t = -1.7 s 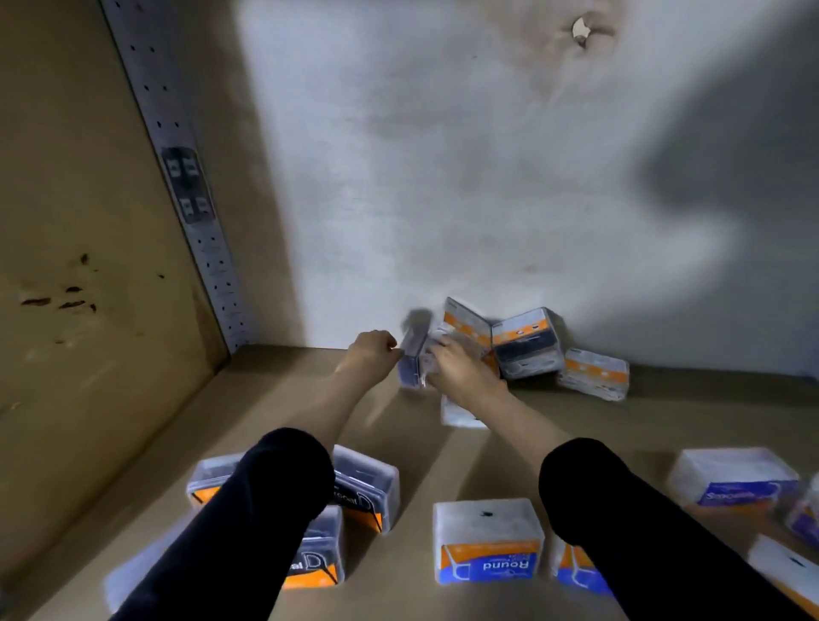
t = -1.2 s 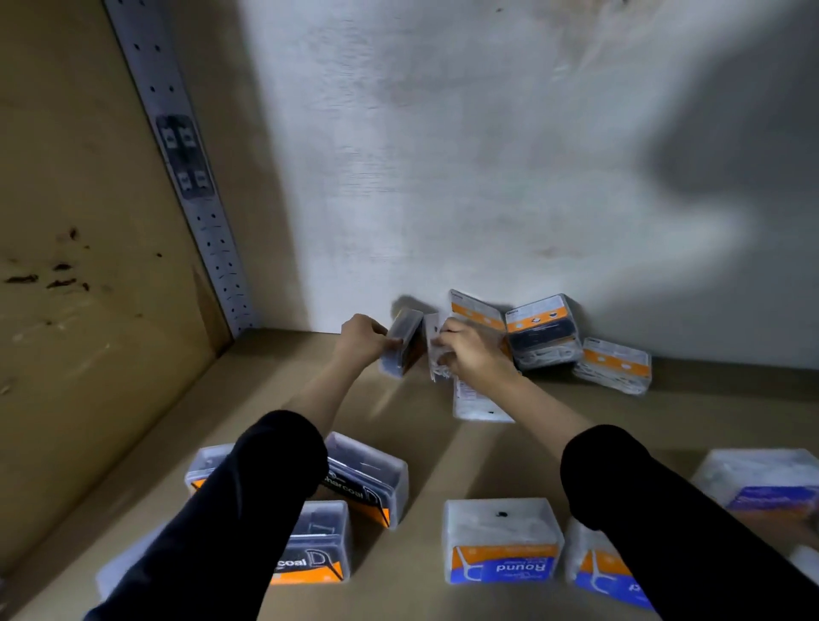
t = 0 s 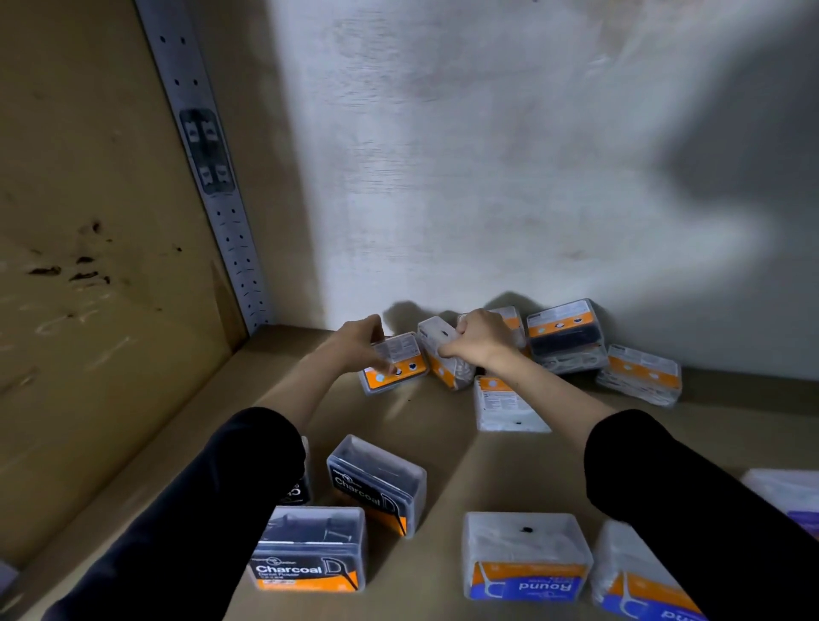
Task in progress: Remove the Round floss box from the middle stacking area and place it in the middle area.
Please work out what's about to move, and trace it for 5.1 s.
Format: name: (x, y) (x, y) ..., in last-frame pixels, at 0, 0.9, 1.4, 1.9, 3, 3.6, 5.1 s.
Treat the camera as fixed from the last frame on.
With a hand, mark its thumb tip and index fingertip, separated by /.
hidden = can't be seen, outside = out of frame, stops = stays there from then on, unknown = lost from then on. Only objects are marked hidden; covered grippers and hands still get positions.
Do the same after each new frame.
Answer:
Charcoal floss box: (394, 362) (400, 362) (459, 370) (419, 371) (408, 369) (401, 363) (399, 429)
Round floss box: (445, 352) (504, 331) (528, 363) (509, 357) (509, 378) (523, 372) (597, 484)
left hand: (392, 369)/(380, 342) (401, 371)/(393, 333) (452, 386)/(454, 345) (413, 386)/(415, 344) (401, 380)/(406, 341) (396, 375)/(399, 335) (399, 480)/(404, 395)
right hand: (440, 353)/(466, 342) (515, 330)/(524, 325) (537, 361)/(564, 356) (523, 382)/(527, 357) (518, 393)/(529, 379) (527, 382)/(533, 367) (608, 504)/(596, 469)

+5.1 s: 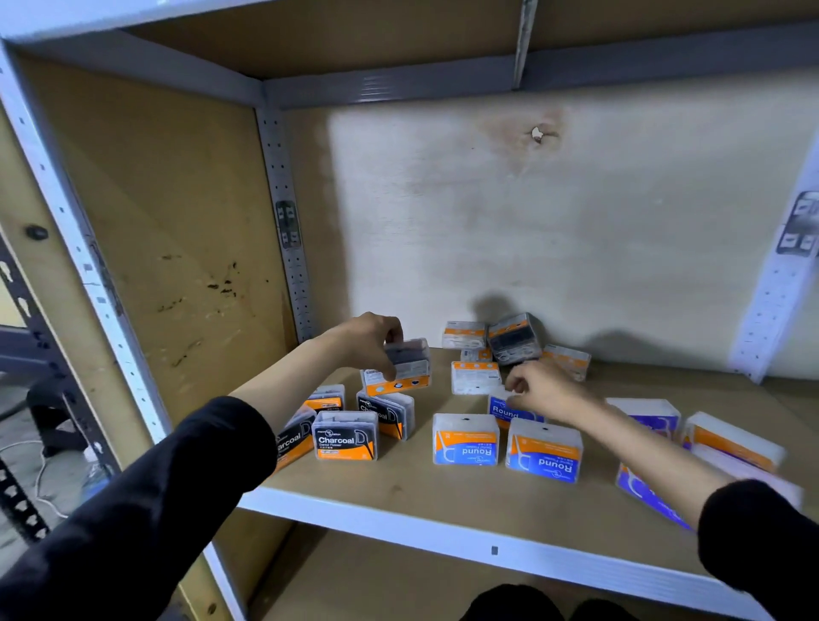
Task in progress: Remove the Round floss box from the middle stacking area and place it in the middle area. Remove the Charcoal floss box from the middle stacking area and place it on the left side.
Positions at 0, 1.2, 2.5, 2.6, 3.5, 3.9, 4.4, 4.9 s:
Charcoal floss box: (398, 368) (390, 466) stops
Smooth floss box: (475, 378) (475, 378) (475, 378) (475, 378) (479, 373) (477, 368) (476, 369) (463, 354)
left hand: (395, 373)/(399, 340) (389, 471)/(396, 429) (444, 371)/(444, 363) (450, 364)/(451, 357) (477, 371)/(480, 361) (476, 348)/(477, 348) (475, 367)/(473, 352) (462, 352)/(458, 337)
right hand: (506, 399)/(504, 387) (497, 518)/(471, 466) (493, 444)/(482, 433) (496, 429)/(485, 418) (515, 337)/(510, 327) (515, 305)/(519, 309) (502, 328)/(516, 323) (508, 324)/(519, 314)

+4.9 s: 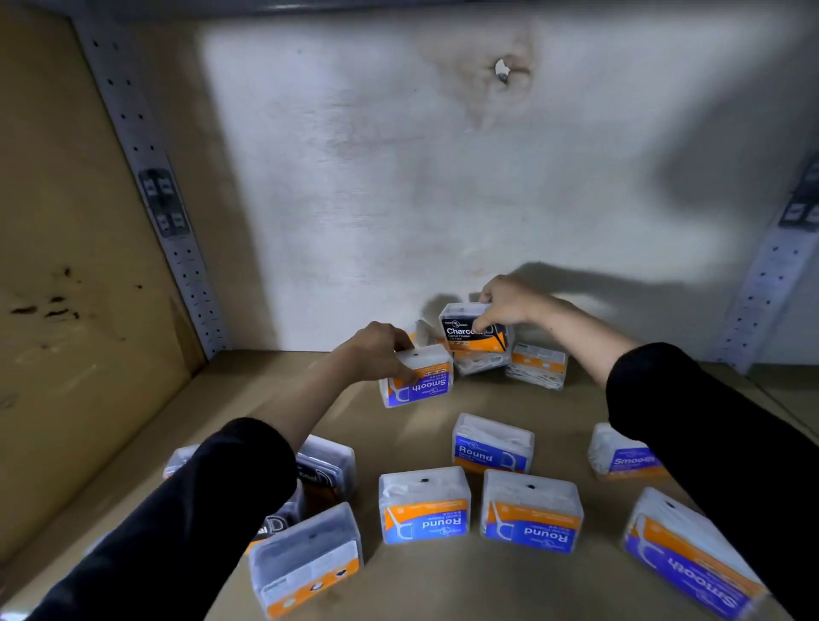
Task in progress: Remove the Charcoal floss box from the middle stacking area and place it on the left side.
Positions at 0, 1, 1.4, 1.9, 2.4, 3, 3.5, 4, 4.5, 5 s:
Smooth floss box: (417, 376) (201, 400) (152, 413) (161, 409) (317, 418) (558, 444) (623, 438) (672, 471) (661, 475) (655, 477)
Charcoal floss box: (472, 329) (313, 397) (278, 420) (287, 419) stops
left hand: (415, 375)/(410, 351) (203, 397)/(195, 366) (151, 414)/(143, 385) (158, 411)/(153, 380) (313, 420)/(313, 373) (546, 440)/(545, 394) (620, 440)/(608, 391) (675, 479)/(657, 431) (667, 477)/(660, 437) (635, 473)/(632, 444)
right hand: (472, 332)/(485, 315) (307, 401)/(326, 381) (283, 438)/(301, 419) (299, 402)/(314, 393) (434, 427)/(435, 400) (616, 596)/(614, 553) (610, 595)/(600, 536) outside (634, 590)/outside (615, 600)/(604, 550)

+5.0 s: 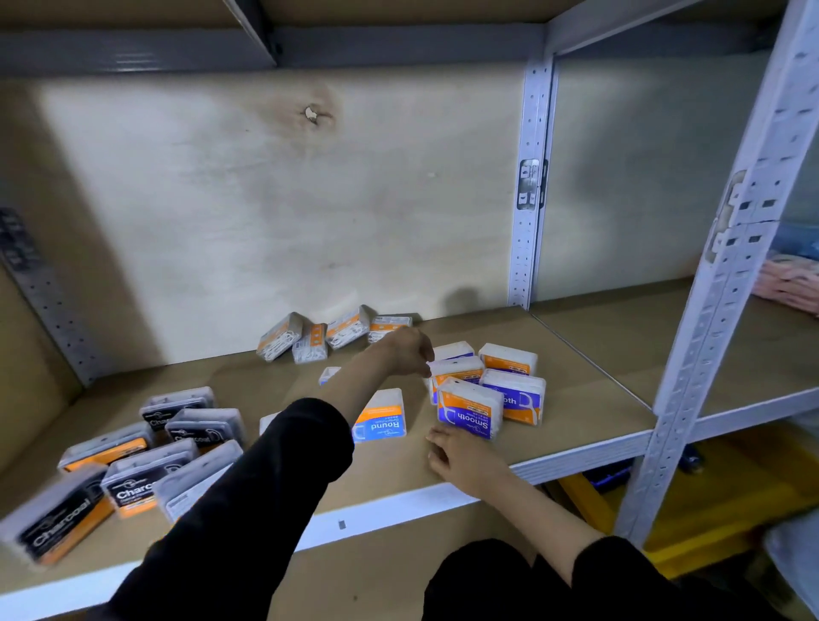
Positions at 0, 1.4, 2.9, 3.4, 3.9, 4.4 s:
Round floss box: (280, 337) (282, 334) (271, 327) (266, 333) (325, 360) (334, 440)
Round floss box: (348, 327) (343, 328) (349, 316) (370, 321) (433, 337) (409, 428)
left hand: (428, 368)/(430, 354) (263, 348)/(265, 330) (265, 317)/(266, 320) (260, 324)/(260, 327) (312, 356)/(315, 348) (333, 438)/(324, 424)
right hand: (426, 448)/(425, 428) (358, 328)/(347, 316) (347, 306)/(354, 308) (365, 312)/(378, 313) (432, 328)/(436, 328) (404, 421)/(411, 416)

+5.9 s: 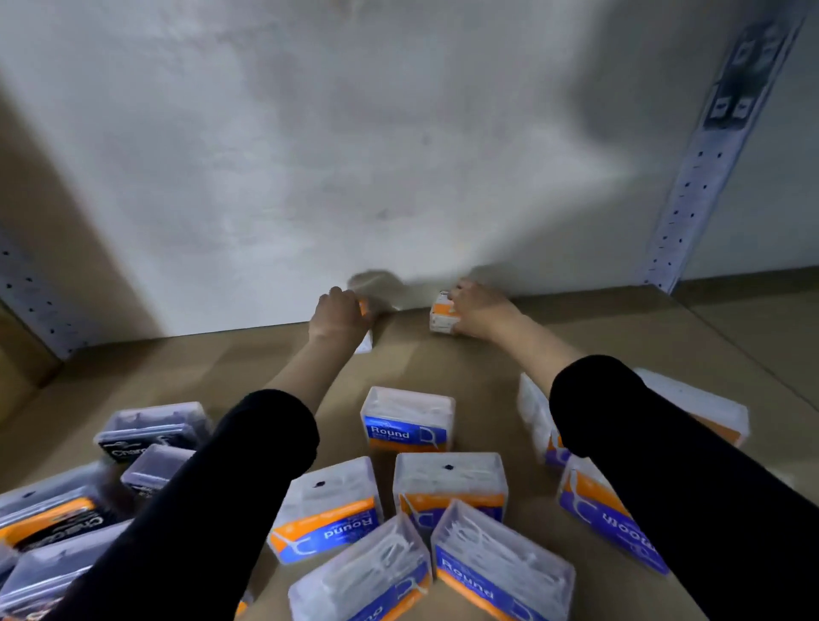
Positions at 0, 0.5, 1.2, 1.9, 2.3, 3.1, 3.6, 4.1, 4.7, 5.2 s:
Smooth floss box: (362, 328) (325, 328) (327, 327) (325, 321) (284, 333) (321, 321) (548, 332) (643, 347) (813, 388) (768, 406)
Round floss box: (448, 314) (466, 320) (465, 320) (464, 318) (438, 377) (426, 369) stops
left hand: (370, 306)/(350, 307) (317, 317)/(310, 324) (342, 321)/(320, 317) (334, 315)/(328, 301) (295, 324)/(287, 301) (335, 314)/(325, 279) (596, 348)/(547, 291) (676, 346)/(644, 300) outside/(802, 362) (785, 392)/(743, 362)
right hand: (451, 320)/(452, 296) (469, 288)/(468, 284) (455, 324)/(464, 311) (454, 320)/(462, 308) (429, 383)/(437, 364) (488, 375)/(487, 356) (793, 433)/(770, 416) (757, 492)/(769, 454) (753, 492)/(757, 449) (750, 493)/(758, 447)

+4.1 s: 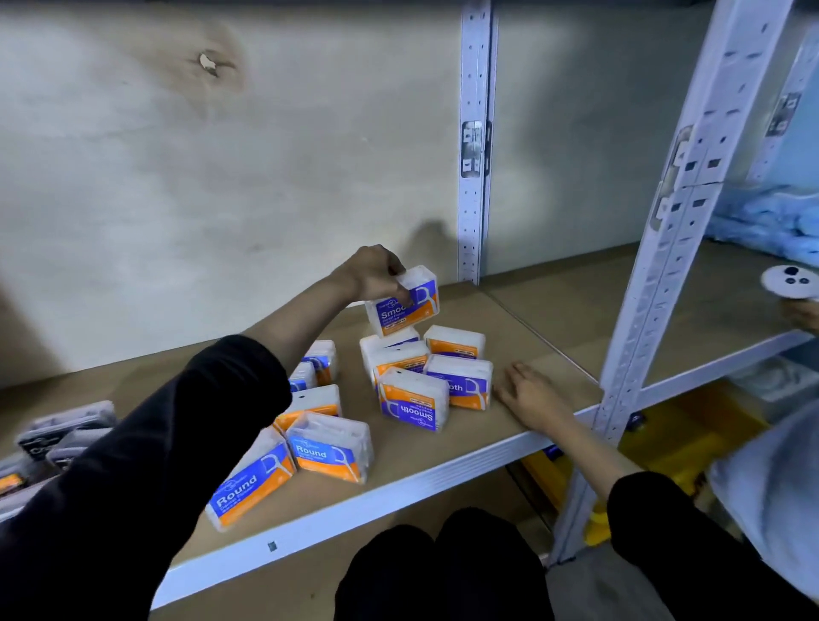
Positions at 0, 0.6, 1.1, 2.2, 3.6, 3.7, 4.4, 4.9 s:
Round floss box: (301, 376) (301, 376) (301, 376) (301, 376) (301, 376) (301, 376) (276, 384) (288, 379)
Smooth floss box: (402, 301) (508, 315) (507, 336) stops
Round floss box: (213, 441) (213, 441) (213, 441) (213, 441) (213, 441) (215, 447) (209, 421) (233, 398)
left hand: (412, 296)/(404, 277) (520, 313)/(505, 303) (510, 325)/(494, 313) (449, 318)/(443, 314) (220, 433)/(221, 398) (218, 437)/(221, 402) (235, 409)/(237, 377) (229, 404)/(216, 380)
right hand: (497, 382)/(511, 364) (497, 384)/(507, 363) (495, 385)/(506, 361) (510, 387)/(514, 390) (306, 371)/(306, 371) (295, 369)/(295, 360) (281, 380)/(281, 363) (285, 380)/(286, 367)

